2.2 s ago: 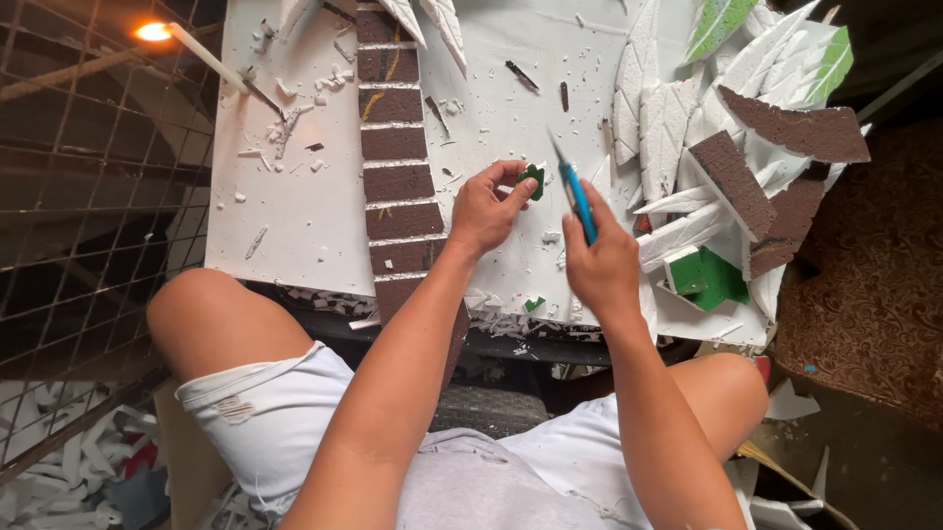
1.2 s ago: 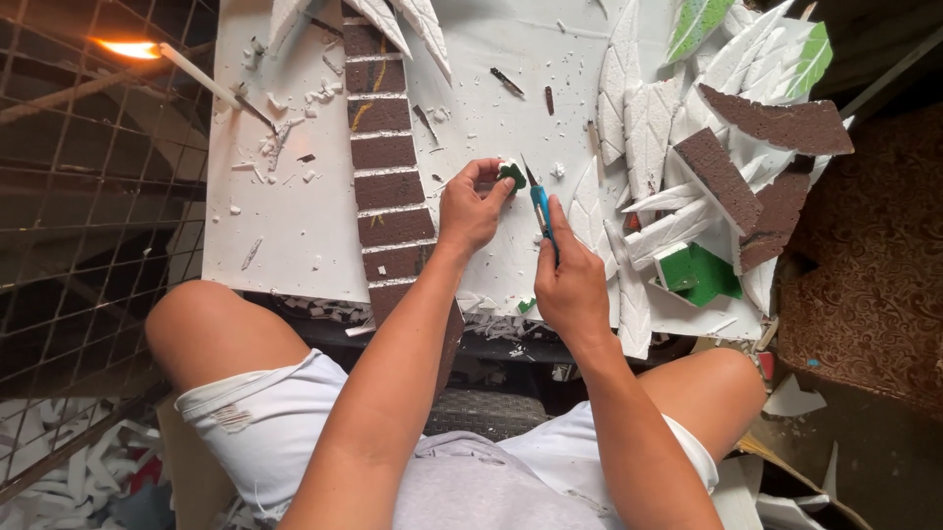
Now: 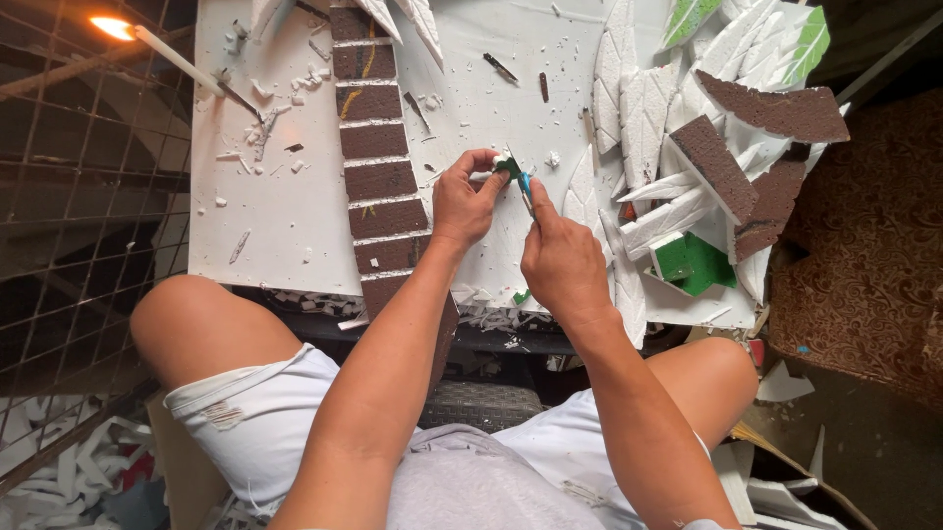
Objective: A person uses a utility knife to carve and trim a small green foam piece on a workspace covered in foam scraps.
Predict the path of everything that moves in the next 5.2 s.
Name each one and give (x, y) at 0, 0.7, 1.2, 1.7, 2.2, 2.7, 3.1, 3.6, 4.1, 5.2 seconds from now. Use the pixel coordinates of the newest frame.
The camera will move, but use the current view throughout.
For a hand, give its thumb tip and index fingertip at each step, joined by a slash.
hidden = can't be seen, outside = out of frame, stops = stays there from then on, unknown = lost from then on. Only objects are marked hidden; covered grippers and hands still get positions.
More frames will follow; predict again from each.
blue utility knife: (526, 191) (524, 191) (541, 204) (534, 205) (590, 207) (556, 205) (544, 205) (535, 208) (532, 210) (526, 199)
right hand: (539, 229)/(530, 182) (537, 227)/(529, 182) (547, 228)/(546, 192) (541, 223)/(538, 189) (592, 229)/(602, 189) (557, 234)/(564, 186) (548, 232)/(546, 186) (545, 226)/(542, 192) (540, 228)/(539, 194) (532, 211)/(531, 181)

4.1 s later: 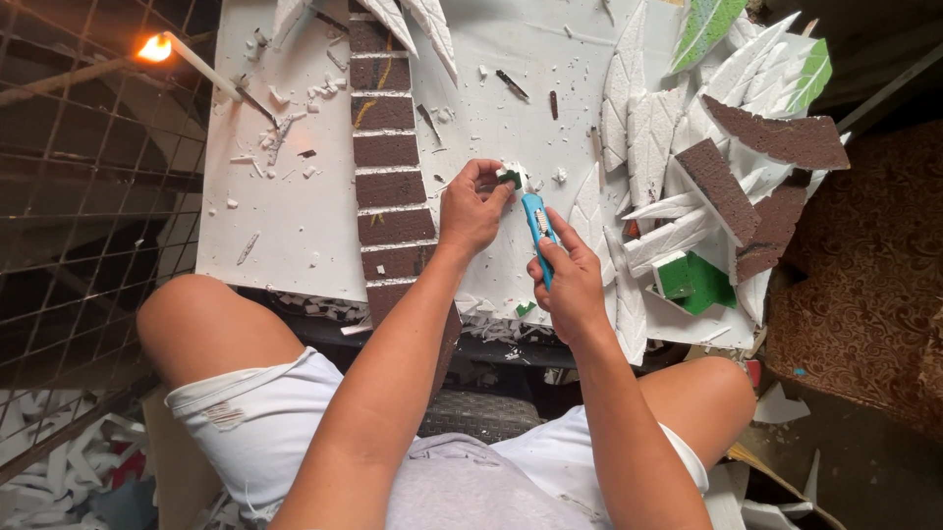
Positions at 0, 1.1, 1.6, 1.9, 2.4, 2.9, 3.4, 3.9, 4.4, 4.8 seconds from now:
blue utility knife: (538, 224) (532, 213) (577, 173) (561, 152) (536, 216) (535, 218) (534, 213) (533, 210) (547, 222) (542, 222)
right hand: (545, 242)/(545, 209) (537, 225)/(537, 195) (554, 202)/(550, 180) (545, 190)/(548, 158) (550, 253)/(543, 210) (552, 254)/(542, 211) (551, 249)/(540, 206) (545, 238)/(535, 200) (552, 247)/(553, 211) (548, 248)/(548, 213)

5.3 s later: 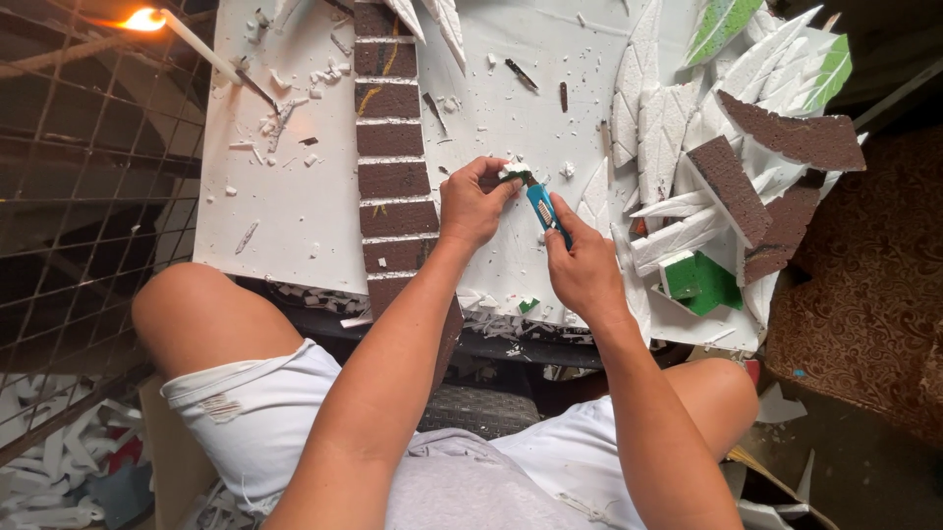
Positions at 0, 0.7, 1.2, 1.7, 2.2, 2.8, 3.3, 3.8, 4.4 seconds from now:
small green scalloped foam piece: (516, 172) (516, 177) (517, 160) (520, 159) (522, 159) (521, 150) stops
blue utility knife: (545, 211) (583, 233) (565, 247) (562, 229) (564, 157) (558, 218) (549, 213) stops
left hand: (516, 184)/(510, 169) (511, 174)/(512, 156) (494, 151)/(503, 114) (521, 183)/(515, 155) (520, 175)/(510, 144) (514, 170)/(517, 159) (521, 170)/(516, 161) stops
right hand: (555, 234)/(553, 197) (581, 246)/(592, 210) (563, 269)/(569, 227) (557, 251)/(568, 210) (560, 180)/(573, 147) (559, 235)/(561, 202) (549, 232)/(552, 199) stops

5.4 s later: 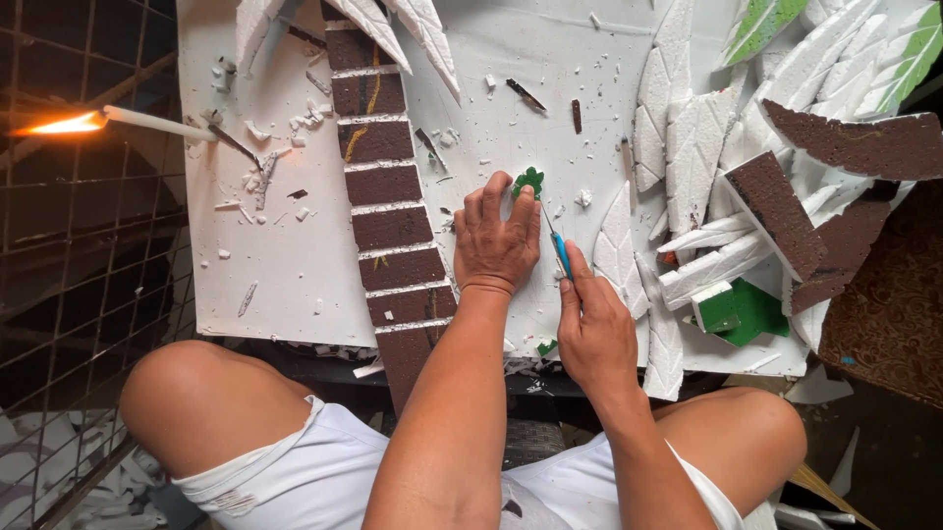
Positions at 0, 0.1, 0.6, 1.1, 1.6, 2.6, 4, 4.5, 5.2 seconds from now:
blue utility knife: (561, 253) (561, 252) (570, 260) (563, 260) (555, 253) (561, 254) (584, 247) (562, 176) (570, 161)
left hand: (535, 204)/(525, 199) (536, 204)/(526, 199) (532, 210)/(525, 201) (532, 209)/(526, 200) (534, 209)/(525, 200) (532, 205)/(524, 200) (531, 207)/(521, 197) (521, 213)/(520, 176) (516, 209)/(518, 165)
right hand: (568, 281)/(566, 242) (567, 279)/(565, 240) (574, 284)/(574, 243) (567, 282)/(566, 243) (561, 285)/(564, 245) (567, 281)/(566, 242) (572, 268)/(591, 232) (548, 205)/(562, 162) (548, 197)/(567, 159)

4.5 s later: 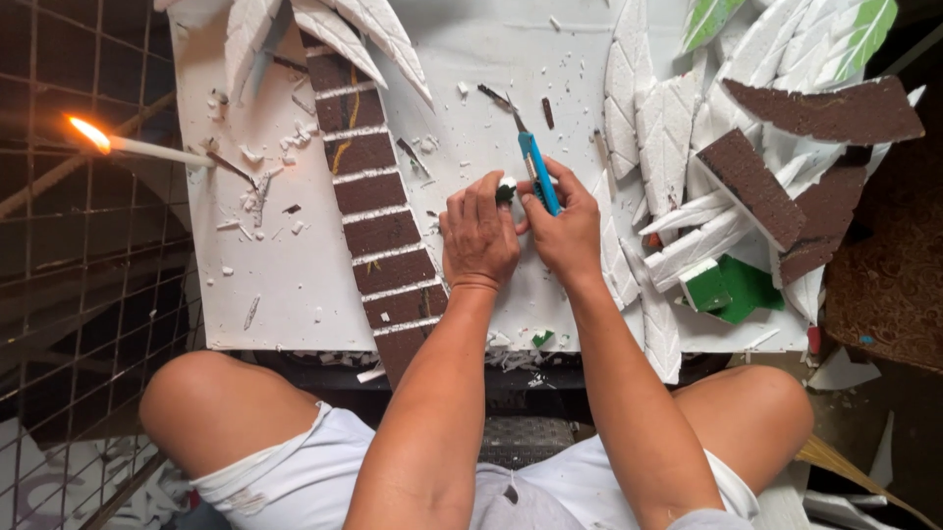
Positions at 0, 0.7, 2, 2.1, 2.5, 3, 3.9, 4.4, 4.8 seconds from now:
blue utility knife: (538, 169) (544, 155) (535, 250) (535, 247) (536, 245) (530, 247) (529, 245) (545, 255) (533, 245)
left hand: (504, 209)/(499, 173) (497, 205)/(495, 163) (504, 196)/(504, 196) (504, 196)/(503, 196) (503, 196)/(504, 196) (503, 194)/(503, 195) (500, 198)/(497, 201) (504, 196)/(495, 205) (508, 193)/(494, 210)
right hand: (527, 198)/(537, 156) (527, 191)/(542, 154) (547, 281)/(540, 235) (548, 281)/(541, 235) (550, 279)/(541, 233) (540, 283)/(537, 235) (536, 280)/(535, 233) (552, 291)/(552, 241) (543, 278)/(540, 230)

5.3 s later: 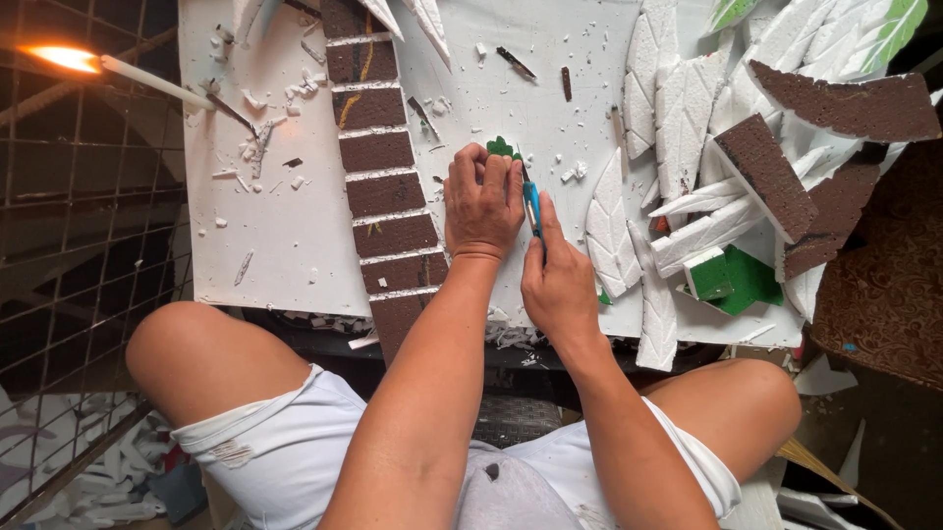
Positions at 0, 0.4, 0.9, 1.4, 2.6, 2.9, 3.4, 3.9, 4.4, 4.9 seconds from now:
small green scalloped foam piece: (502, 149) (502, 148) (502, 151) (503, 151) (502, 151) (508, 157) (505, 174) (484, 247) (471, 268) (470, 297)
blue utility knife: (532, 206) (532, 217) (541, 222) (536, 224) (533, 218) (548, 245) (596, 265) (530, 288) (504, 318) (513, 339)
left hand: (516, 162)/(502, 179) (512, 165)/(503, 176) (513, 164)/(502, 179) (515, 163)/(501, 180) (514, 162)/(502, 181) (512, 168)/(501, 150) (505, 184)/(487, 154) (488, 257)/(471, 225) (472, 280)/(462, 240) (475, 310)/(464, 261)
right hand: (539, 244)/(540, 193) (532, 258)/(538, 207) (545, 258)/(548, 208) (541, 258)/(544, 209) (535, 255)/(540, 204) (550, 273)/(557, 230) (607, 276)/(583, 249) (544, 299)/(543, 244) (514, 333)/(498, 266) (528, 348)/(502, 291)

